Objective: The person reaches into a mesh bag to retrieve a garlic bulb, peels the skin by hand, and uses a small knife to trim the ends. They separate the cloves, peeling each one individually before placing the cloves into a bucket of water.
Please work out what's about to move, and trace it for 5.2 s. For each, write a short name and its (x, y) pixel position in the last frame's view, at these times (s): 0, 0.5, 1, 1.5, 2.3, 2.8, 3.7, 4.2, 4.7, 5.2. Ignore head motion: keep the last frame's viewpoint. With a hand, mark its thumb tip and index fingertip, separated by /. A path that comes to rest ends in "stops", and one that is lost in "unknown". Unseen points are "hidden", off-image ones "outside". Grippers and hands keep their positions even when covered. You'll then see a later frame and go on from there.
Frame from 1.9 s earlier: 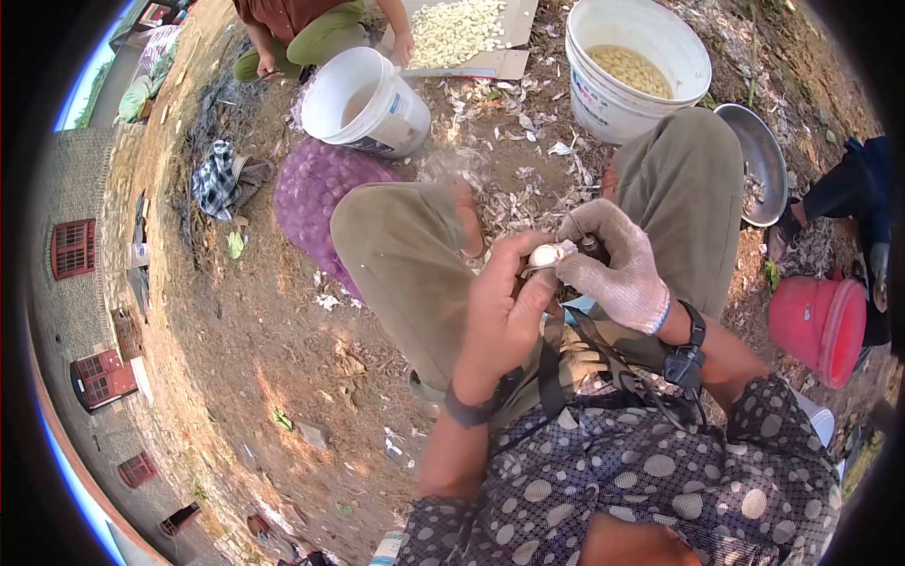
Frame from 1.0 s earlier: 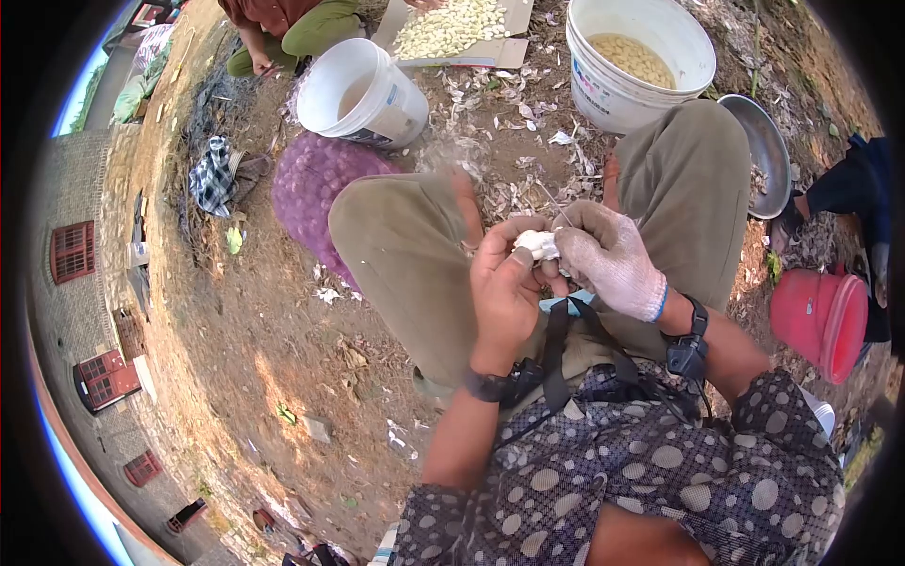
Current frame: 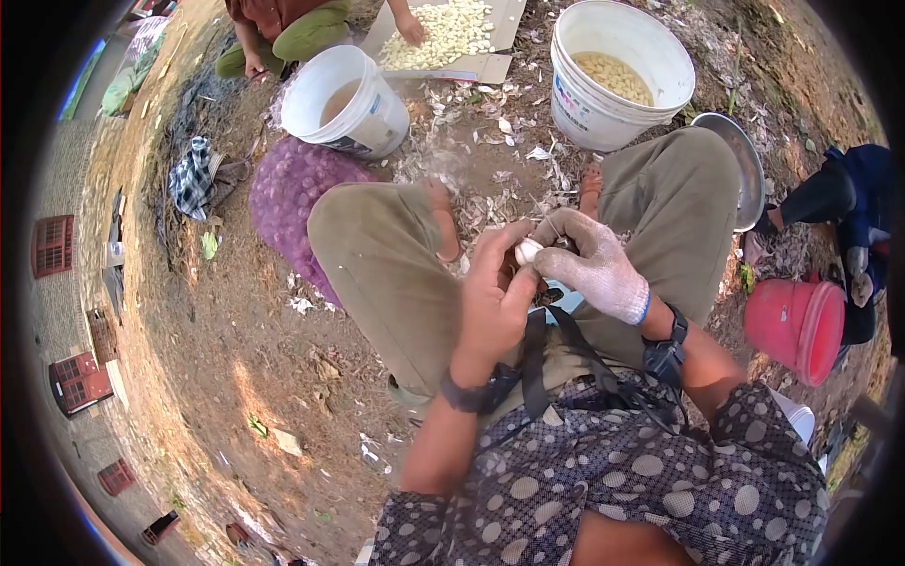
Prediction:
small knife: (535, 229) (529, 228) hidden hidden (534, 259) (530, 262) (534, 252) (556, 219) (559, 231) (554, 234)
garlic clove: (527, 252) (528, 268) (501, 256) (514, 260) (518, 275) (517, 273) (516, 267) (525, 252) (530, 264) (522, 259)
left hand: (529, 267)/(528, 230) (520, 283)/(524, 254) (496, 254)/(496, 237) (499, 253)/(501, 259) (508, 279)/(507, 280) (508, 280)/(506, 273) (504, 277)/(505, 276) (508, 261)/(504, 256) (510, 262)/(513, 264) (506, 265)/(508, 266)
right hand: (536, 257)/(539, 248) (539, 244)/(530, 260) (536, 226)/(534, 229) (522, 268)/(519, 255) (524, 285)/(523, 274) (524, 285)/(519, 269) (521, 274)/(520, 260) (539, 241)/(535, 239) (542, 249)/(531, 256) (533, 262)/(532, 244)

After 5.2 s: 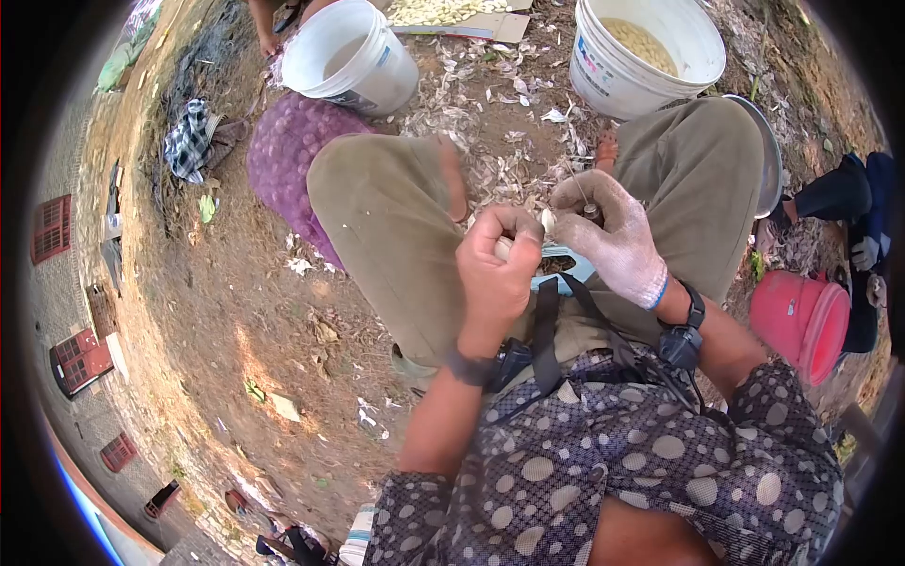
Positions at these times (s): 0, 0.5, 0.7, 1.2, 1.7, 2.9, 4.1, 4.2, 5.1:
small knife: (584, 197) (591, 179) (597, 180) (565, 207) (574, 202) (723, 105) (570, 192) (567, 186) (540, 187)
garlic clove: (547, 221) (561, 211) (562, 205) (544, 225) (542, 223) hidden hidden hidden hidden
garlic clove: (503, 249) (503, 245) (503, 244) (500, 249) (488, 248) (532, 223) hidden hidden hidden
left hand: (529, 226)/(530, 228) (488, 235)/(500, 239) (533, 224)/(531, 220) (527, 233)/(527, 227) (509, 228)/(510, 224) (546, 232)/(543, 215) (556, 244)/(540, 198) (558, 242)/(542, 202) (538, 240)/(527, 212)
right hand: (559, 225)/(559, 205) (574, 210)/(558, 203) (575, 209)/(564, 196) (552, 232)/(550, 217) (546, 229)/(543, 213) (703, 115)/(687, 105) (553, 218)/(545, 216) (555, 210)/(545, 208) (545, 204)/(539, 226)

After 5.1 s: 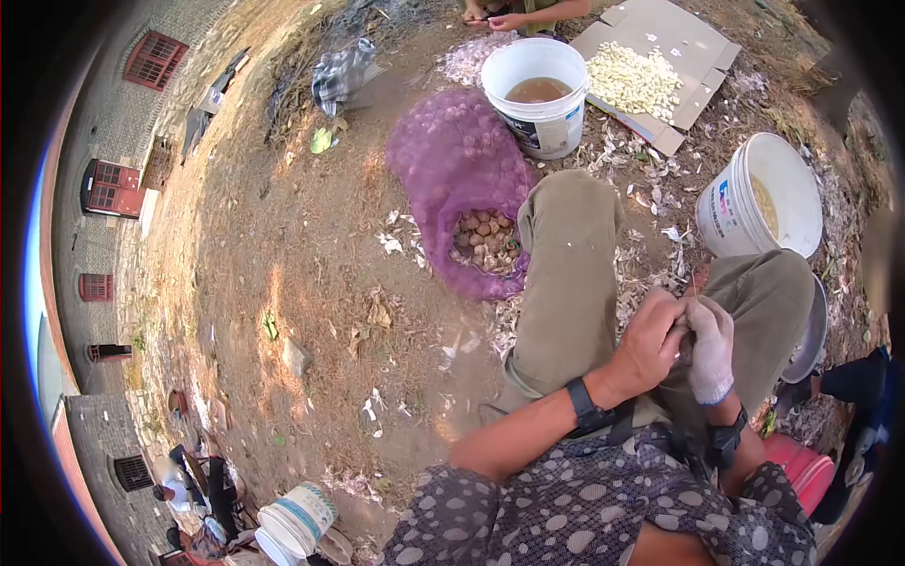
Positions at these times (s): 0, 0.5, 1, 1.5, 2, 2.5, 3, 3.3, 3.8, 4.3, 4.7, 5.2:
small knife: (696, 291) (719, 324) (741, 359) (698, 346) (677, 336) (655, 326) (632, 316) (666, 318) hidden hidden hidden (721, 327)
garlic clove: hidden (707, 391) (725, 379) (682, 374) (650, 327) (636, 328) (620, 328) (609, 340) (668, 358) (664, 364) (663, 349) (629, 317)
garlic clove: hidden hidden hidden (659, 382) (639, 371) (618, 359) (596, 347) (614, 357) (642, 372) (633, 369) (630, 363) (613, 341)
left hand: (681, 327)/(689, 305) (702, 392)/(720, 379) (689, 385)/(694, 374) (682, 383)/(695, 358) (639, 318)/(641, 318) (626, 313)/(627, 304) (623, 342)/(620, 316) (601, 343)/(610, 329) (664, 364)/(668, 352) (658, 369)/(662, 356) (655, 357)/(658, 336) (621, 320)/(628, 310)
right hand: (694, 305)/(682, 318) (726, 361)/(708, 374) (734, 379)/(724, 372) (698, 364)/(692, 375) (660, 335)/(656, 326) (643, 318)/(646, 315) (637, 341)/(633, 333) (660, 340)/(647, 340) (686, 360)/(685, 350) (684, 361)/(682, 356) (680, 354)/(677, 349) (704, 336)/(695, 334)

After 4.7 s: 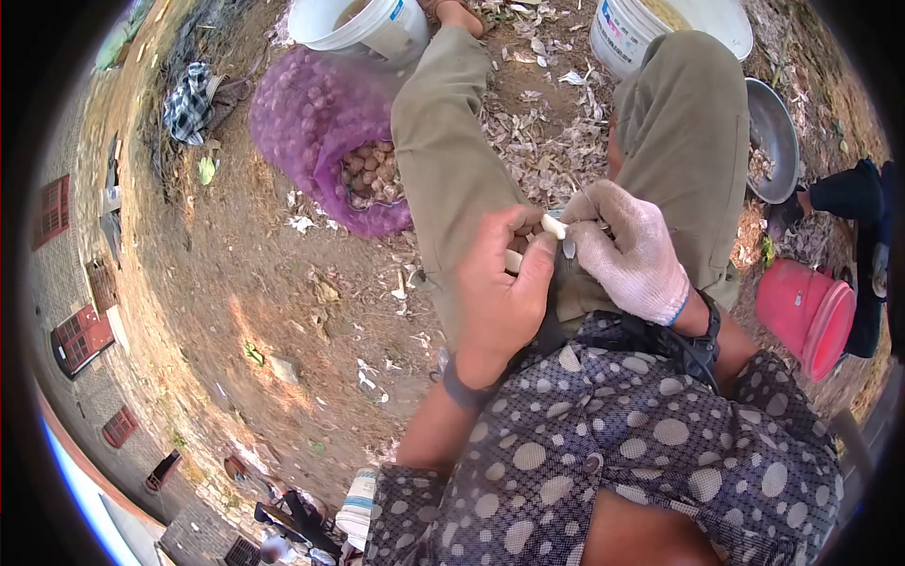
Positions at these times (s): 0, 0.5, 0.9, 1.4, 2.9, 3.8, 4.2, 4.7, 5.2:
small knife: hidden (637, 167) (618, 167) (717, 203) hidden (604, 174) hidden hidden hidden
garlic clove: (554, 226) (491, 203) (530, 181) (761, 2) hidden hidden hidden hidden hidden
garlic clove: (513, 262) (481, 241) hidden hidden (545, 239) (565, 213) (573, 214) (571, 232) (562, 218)
left hand: (547, 241)/(540, 212) (480, 212)/(486, 195) (527, 187)/(515, 165) (724, 2)/outside (530, 251)/(526, 242) (509, 249)/(516, 243) (554, 232)/(553, 213) (547, 242)/(551, 237) (549, 243)/(555, 235)
right hand: (581, 226)/(576, 220) (614, 188)/(602, 189) (620, 190)/(617, 178) (718, 220)/(698, 218) (552, 227)/(543, 230) (583, 209)/(561, 205) (592, 211)/(576, 201) (585, 228)/(567, 221) (570, 224)/(562, 208)

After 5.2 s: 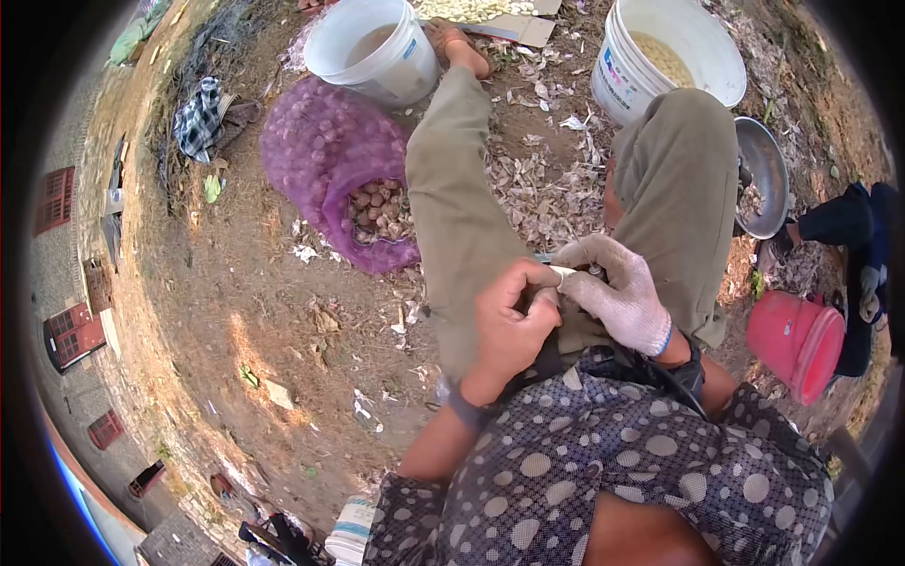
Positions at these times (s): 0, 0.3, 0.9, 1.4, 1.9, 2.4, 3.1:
small knife: hidden (601, 239) (589, 236) (580, 234) (589, 254) (594, 261) (772, 87)
garlic clove: (563, 273) (572, 258) (557, 279) (566, 263) (567, 275) (574, 284) (752, 62)
left hand: (550, 295)/(556, 288) (521, 289)/(532, 281) (544, 287)/(545, 285) (548, 296)/(547, 292) (546, 286)/(546, 276) (556, 291)/(556, 283) (564, 294)/(563, 281)
right hand: (570, 279)/(563, 264) (578, 261)/(572, 254) (571, 284)/(562, 272) (580, 266)/(564, 263) (577, 278)/(564, 268) (581, 280)/(569, 275) (779, 82)/(757, 74)

